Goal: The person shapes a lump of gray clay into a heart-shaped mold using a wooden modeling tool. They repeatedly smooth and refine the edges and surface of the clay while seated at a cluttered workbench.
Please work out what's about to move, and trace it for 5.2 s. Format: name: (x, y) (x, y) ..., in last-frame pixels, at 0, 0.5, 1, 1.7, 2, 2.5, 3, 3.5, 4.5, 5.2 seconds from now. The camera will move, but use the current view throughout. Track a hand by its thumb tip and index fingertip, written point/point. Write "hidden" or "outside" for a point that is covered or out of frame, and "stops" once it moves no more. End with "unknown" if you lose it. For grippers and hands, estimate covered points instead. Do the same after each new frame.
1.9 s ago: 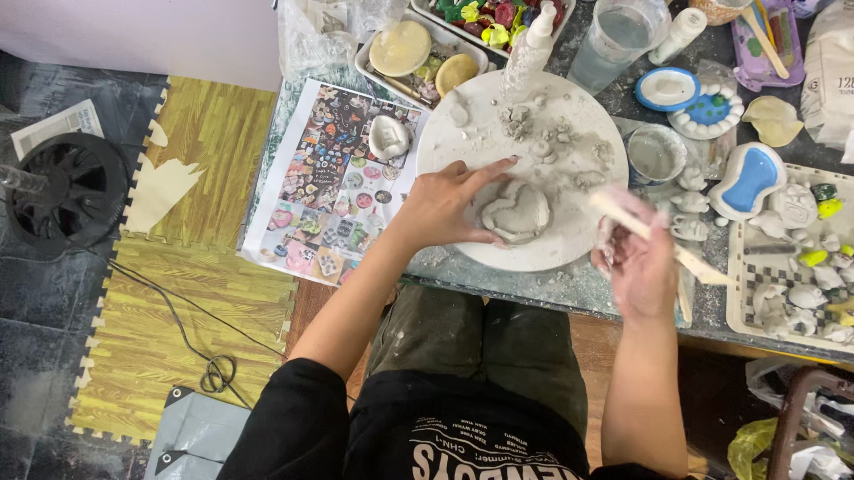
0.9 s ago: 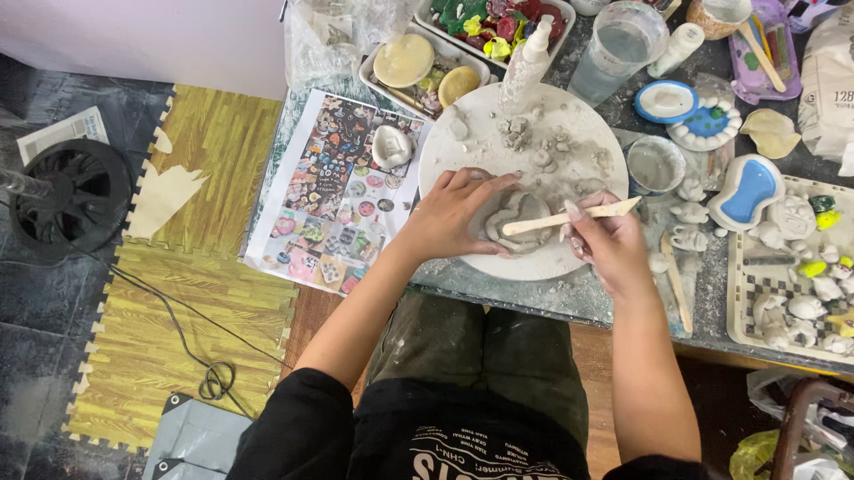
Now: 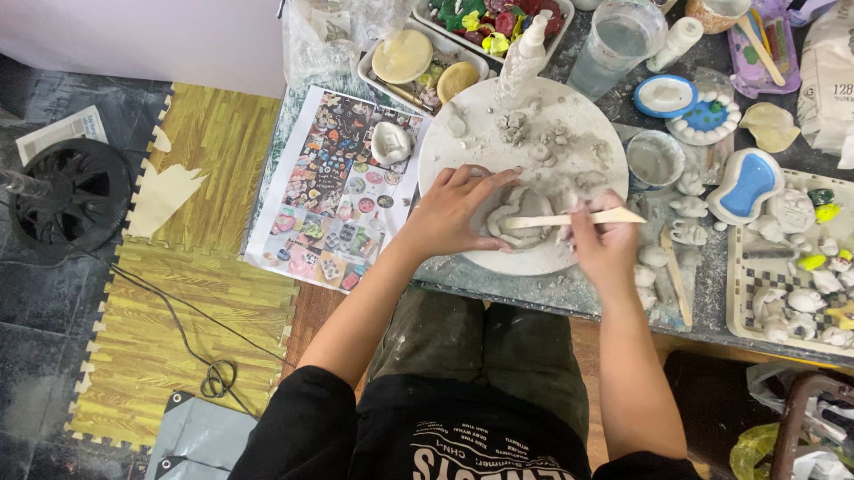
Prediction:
wooden modeling tool: (575, 219) (586, 219) (585, 229) (568, 224) (580, 225) (590, 226) (608, 218) (578, 174) (579, 174) (599, 216)
left hand: (507, 254)/(513, 170) (508, 253)/(514, 168) (504, 253)/(514, 170) (504, 250)/(499, 162) (504, 250)/(498, 160) (504, 248)/(499, 162) (505, 250)/(497, 160) (504, 254)/(501, 162) stops
right hand: (574, 204)/(581, 219) (585, 204)/(590, 221) (577, 216)/(587, 229) (556, 226)/(564, 227) (566, 222)/(574, 228) (581, 222)/(586, 226) (604, 212)/(607, 213) (571, 178)/(573, 180) (574, 173)/(576, 175) (593, 207)/(600, 220)

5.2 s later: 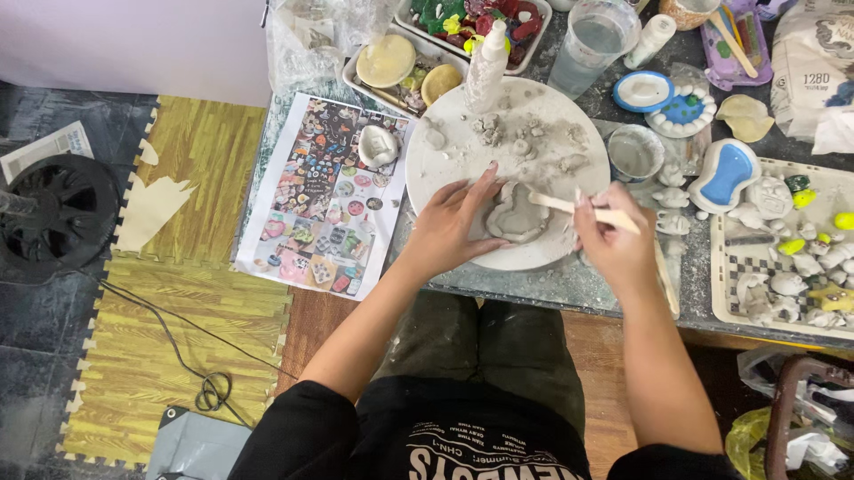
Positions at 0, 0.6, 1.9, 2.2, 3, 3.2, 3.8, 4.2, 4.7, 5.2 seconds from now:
wooden modeling tool: (584, 212) (575, 194) (591, 235) (573, 216) (580, 237) (576, 230) (594, 216) (575, 220) (597, 203) (566, 234)
left hand: (509, 249)/(493, 165) (508, 254)/(522, 158) (517, 252)/(525, 156) (516, 254)/(538, 162) (523, 255)/(539, 165) (524, 254)/(541, 163) (523, 258)/(541, 166) (522, 259)/(540, 165) stops
right hand: (578, 203)/(586, 216) (562, 191)/(570, 198) (592, 222)/(599, 238) (571, 206)/(578, 220) (584, 221)/(586, 236) (579, 216)/(580, 231) (587, 202)/(593, 215) (576, 211)/(582, 219) (587, 192)/(595, 197) (556, 219)/(573, 237)

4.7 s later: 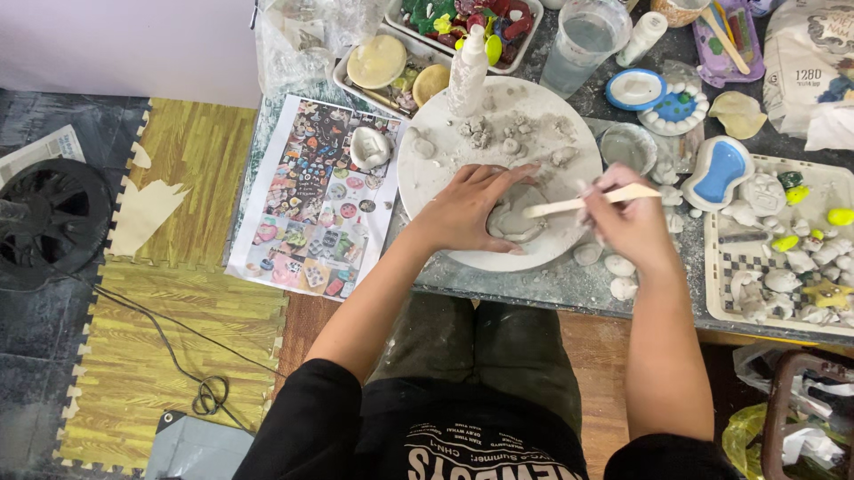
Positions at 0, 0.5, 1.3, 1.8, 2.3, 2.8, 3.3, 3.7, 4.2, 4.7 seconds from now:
wooden modeling tool: (591, 201) (561, 233) (557, 234) (576, 242) (583, 244) (602, 226) (595, 196) (605, 218) (599, 241) (581, 257)
left hand: (515, 258)/(533, 165) (515, 259)/(532, 159) (514, 259)/(532, 160) (513, 257)/(532, 158) (514, 258)/(532, 158) (509, 256)/(529, 156) (507, 258)/(524, 148) (514, 254)/(529, 156) (529, 244)/(540, 159) (540, 245)/(554, 168)
right hand: (581, 191)/(589, 195) (551, 217)/(568, 236) (547, 230)/(566, 242) (563, 231)/(586, 245) (564, 225)/(583, 243) (587, 205)/(595, 228) (593, 179)/(595, 197) (601, 200)/(589, 214) (600, 220)/(592, 240) (579, 241)/(585, 260)

